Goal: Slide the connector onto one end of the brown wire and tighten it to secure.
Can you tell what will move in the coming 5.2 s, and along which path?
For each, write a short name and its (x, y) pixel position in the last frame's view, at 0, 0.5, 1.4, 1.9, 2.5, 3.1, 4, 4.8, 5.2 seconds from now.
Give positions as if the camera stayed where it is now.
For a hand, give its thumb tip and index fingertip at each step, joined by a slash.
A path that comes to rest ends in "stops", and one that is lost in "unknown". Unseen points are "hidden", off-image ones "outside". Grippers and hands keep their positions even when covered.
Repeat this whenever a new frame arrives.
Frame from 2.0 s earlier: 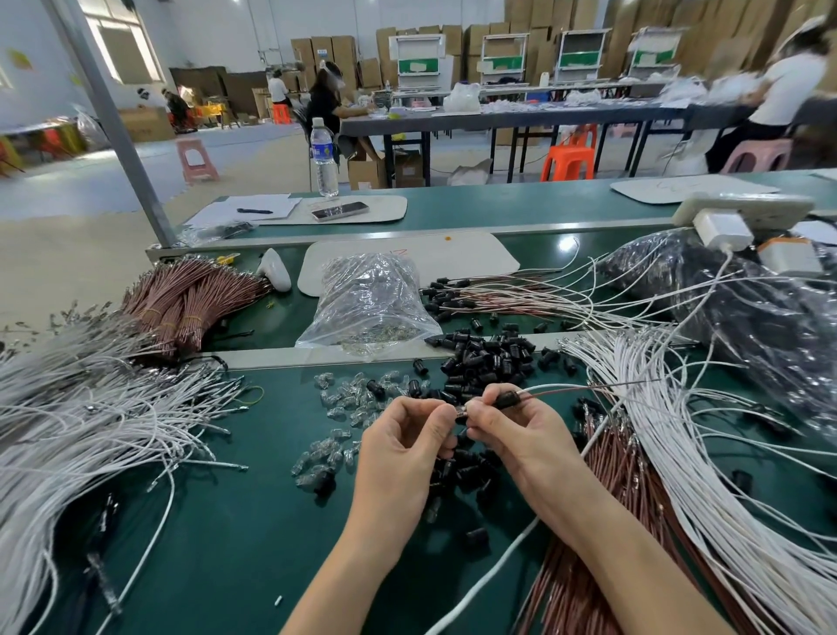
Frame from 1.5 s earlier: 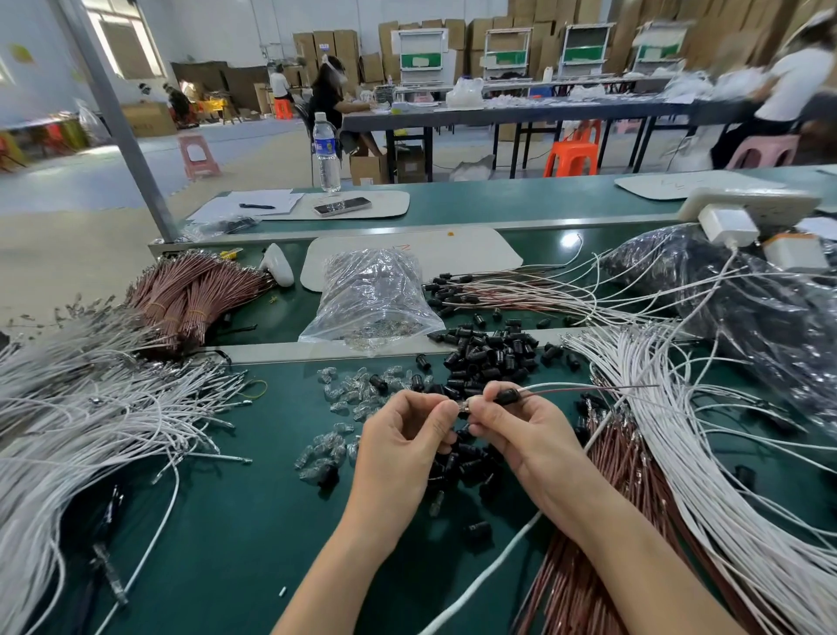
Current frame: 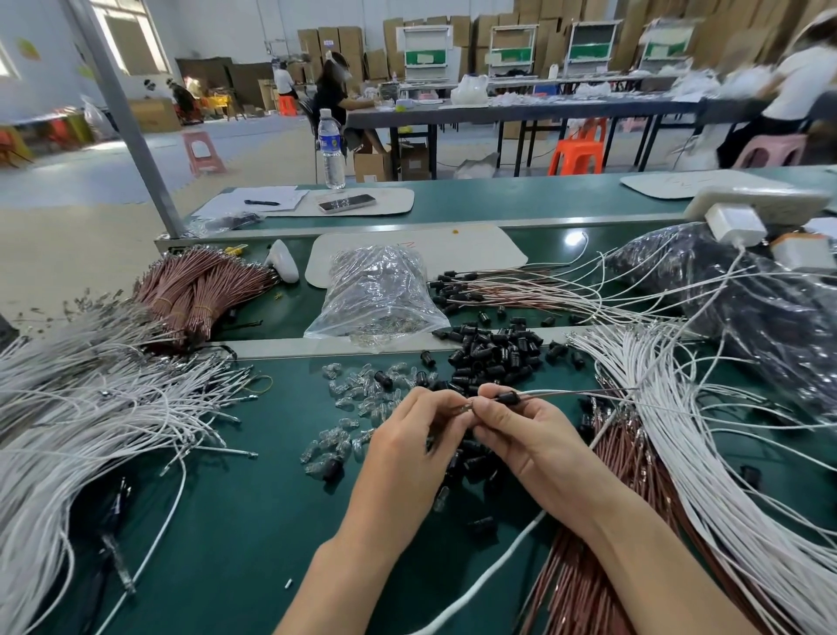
black connector with brown and white wires: (526, 394) (527, 398) (529, 395) (525, 388) (514, 385) (517, 391) (511, 399) (506, 402) (516, 397)
left hand: (470, 416)/(473, 404) (466, 419)/(474, 405) (470, 418)/(470, 400) (465, 412)/(463, 401) (461, 414)/(465, 404) (453, 412)/(454, 398) (456, 403)/(446, 415) (442, 396)/(427, 440) (451, 397)/(453, 404)
right hand: (478, 407)/(475, 393) (480, 410)/(473, 395) (480, 404)/(477, 391) (510, 368)/(475, 369) (486, 383)/(456, 389) (484, 393)/(475, 386) (478, 394)/(465, 401) (477, 393)/(461, 405) (474, 385)/(464, 395)

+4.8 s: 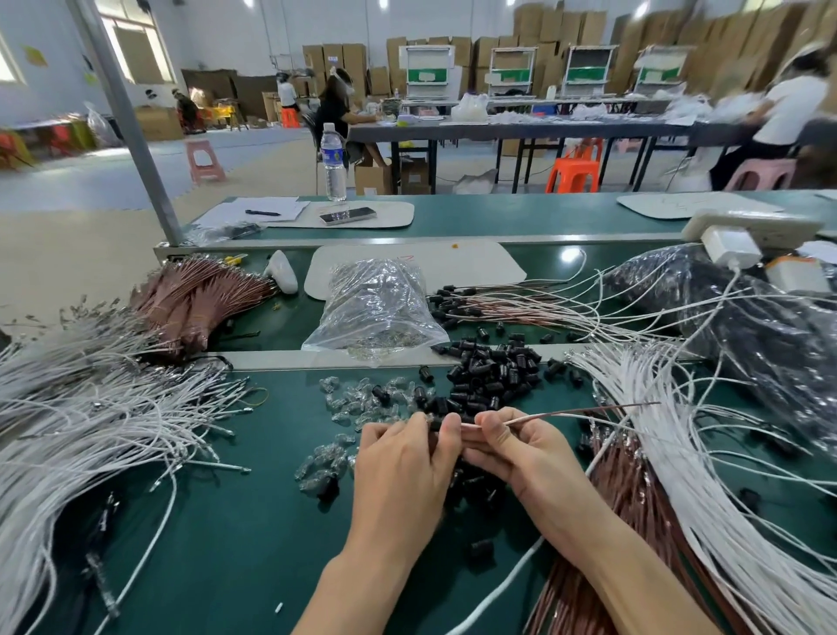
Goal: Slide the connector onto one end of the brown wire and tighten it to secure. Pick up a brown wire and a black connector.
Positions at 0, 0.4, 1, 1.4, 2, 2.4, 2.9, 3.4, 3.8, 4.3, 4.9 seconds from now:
black connector with brown and white wires: (510, 422) (520, 416) (460, 357) (527, 294) hidden hidden hidden hidden hidden hidden hidden
brown wire: hidden hidden hidden hidden hidden hidden (588, 421) (427, 348) (352, 368) (363, 382) (378, 381)
left hand: (445, 414)/(429, 459) (455, 415)/(456, 422) (390, 359)/(404, 352) (472, 267)/(433, 236) (607, 441)/(562, 450) (596, 432)/(583, 424) (588, 373)/(582, 360) (403, 330)/(409, 326) (328, 373)/(338, 373) (353, 383)/(360, 383) (358, 385)/(371, 382)
right hand: (481, 412)/(464, 424) (478, 404)/(467, 413) (547, 357)/(529, 347) (549, 277)/(550, 303) (622, 347)/(622, 318) (636, 371)/(634, 335) (645, 362)/(641, 332) (488, 380)/(471, 360) (495, 388)/(487, 373) (500, 385)/(494, 368) (516, 405)/(503, 372)

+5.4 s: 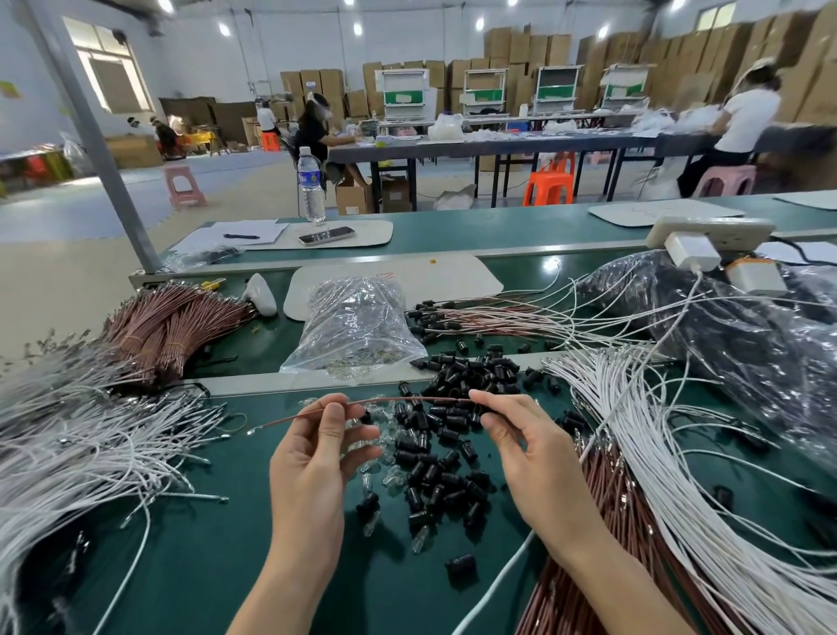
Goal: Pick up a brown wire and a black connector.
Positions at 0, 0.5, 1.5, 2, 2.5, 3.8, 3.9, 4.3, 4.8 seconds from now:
brown wire: (356, 402) (360, 401) (371, 410) (371, 412) (372, 410) (337, 430) (334, 432) (328, 431) (335, 429)
black plastic connector: (481, 407) (487, 407) (483, 412) (480, 411) (483, 410) (452, 429) stops
left hand: (334, 409)/(347, 401) (336, 409)/(347, 401) (352, 415)/(363, 407) (348, 412)/(361, 409) (351, 412)/(364, 408) (399, 428)/(407, 423) stops
right hand: (486, 421)/(471, 390) (488, 418)/(478, 388) (490, 424)/(481, 383) (481, 421)/(487, 390) (491, 417)/(487, 392) (451, 445)/(450, 398) (448, 444)/(449, 395) (441, 448)/(439, 410) (442, 443)/(442, 406)

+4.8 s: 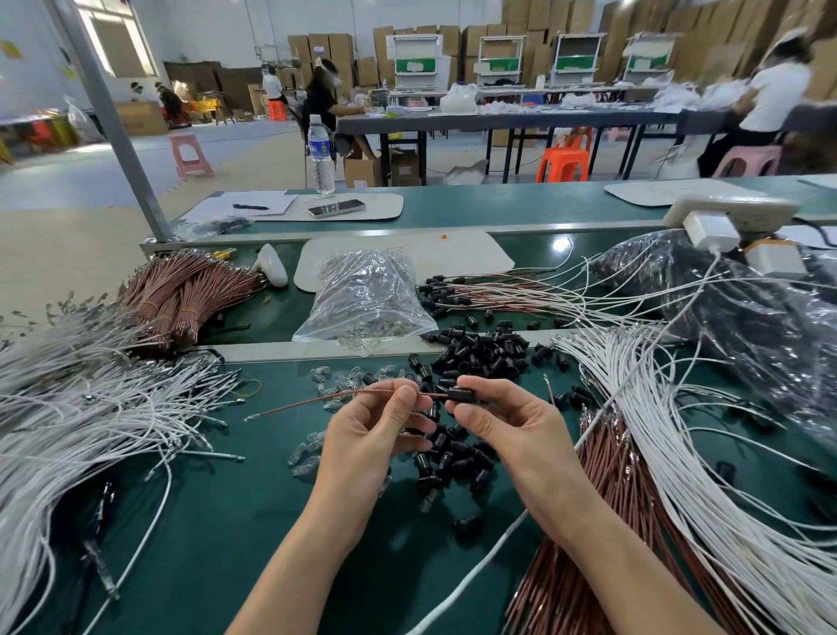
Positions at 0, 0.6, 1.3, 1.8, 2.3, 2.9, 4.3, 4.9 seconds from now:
brown wire: (351, 393) (358, 402) (336, 395) (328, 390) (337, 394) (344, 392) (350, 398) (345, 403)
black plastic connector: (460, 394) (455, 399) (479, 421) (496, 436) (501, 432) hidden hidden (488, 394)
left hand: (409, 391)/(422, 391) (426, 396)/(442, 401) (423, 392)/(430, 390) (420, 398)/(432, 405) (429, 402)/(433, 407) (415, 393)/(421, 401) (440, 415)/(449, 408) (428, 403)/(438, 393)
right hand: (455, 408)/(455, 374) (452, 412)/(450, 382) (458, 397)/(449, 392) (449, 418)/(439, 409) (453, 414)/(444, 412) (484, 394)/(471, 363) (462, 406)/(453, 413) (484, 399)/(473, 367)

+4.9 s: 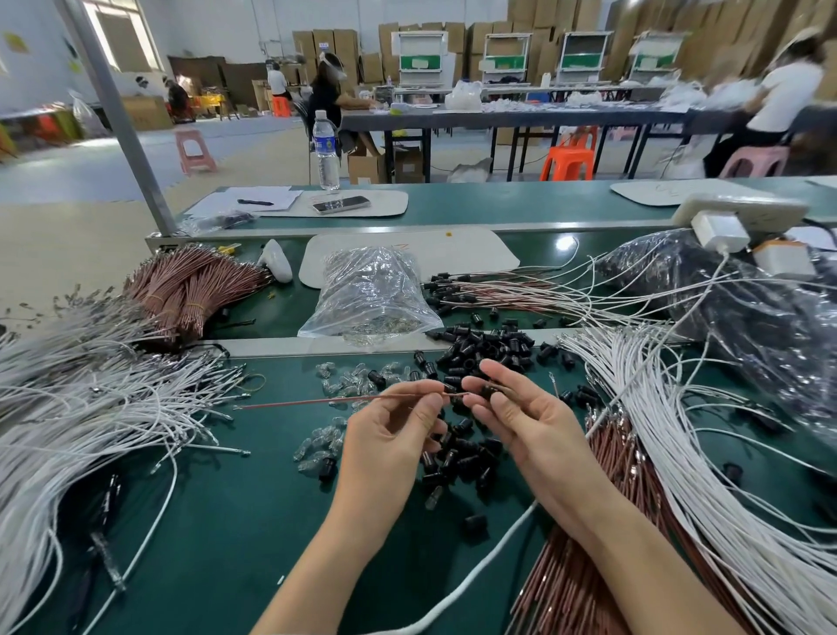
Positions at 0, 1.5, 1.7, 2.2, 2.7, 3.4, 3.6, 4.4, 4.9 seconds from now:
black plastic connector: (493, 391) (485, 387) (477, 393) (465, 398) (460, 399) (465, 392) (466, 392) (460, 400) (461, 400)
right hand: (489, 396)/(479, 364) (487, 391)/(477, 365) (475, 398)/(466, 371) (467, 408)/(463, 365) (466, 408)/(470, 355) (473, 397)/(474, 357) (474, 397)/(475, 357) (459, 411)/(461, 372) (465, 407)/(469, 364)

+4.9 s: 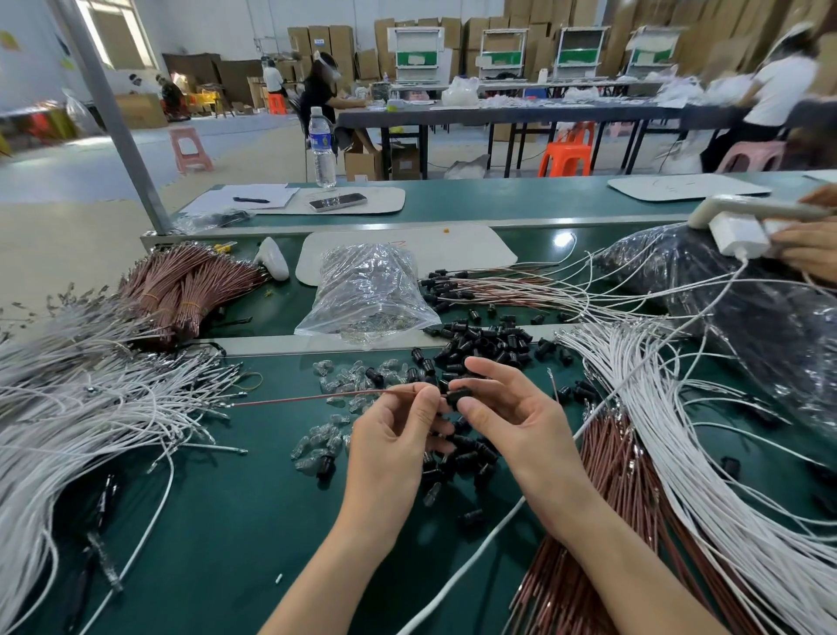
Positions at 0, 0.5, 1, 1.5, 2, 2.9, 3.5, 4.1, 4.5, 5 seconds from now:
brown wire: (335, 395) (341, 399) (343, 390) (355, 393) (346, 396) (336, 394) (337, 395) (335, 396) (339, 396) (361, 409)
black plastic connector: (458, 398) (455, 395) (457, 396) (468, 389) (480, 381) (502, 369) (489, 376) (474, 386) (465, 394) (464, 390)
right hand: (461, 405)/(465, 362) (456, 401)/(459, 366) (459, 400)/(452, 376) (458, 403)/(454, 391) (487, 388)/(477, 356) (501, 384)/(492, 344) (494, 392)/(486, 345) (480, 401)/(473, 351) (472, 403)/(465, 353) (473, 396)/(470, 358)

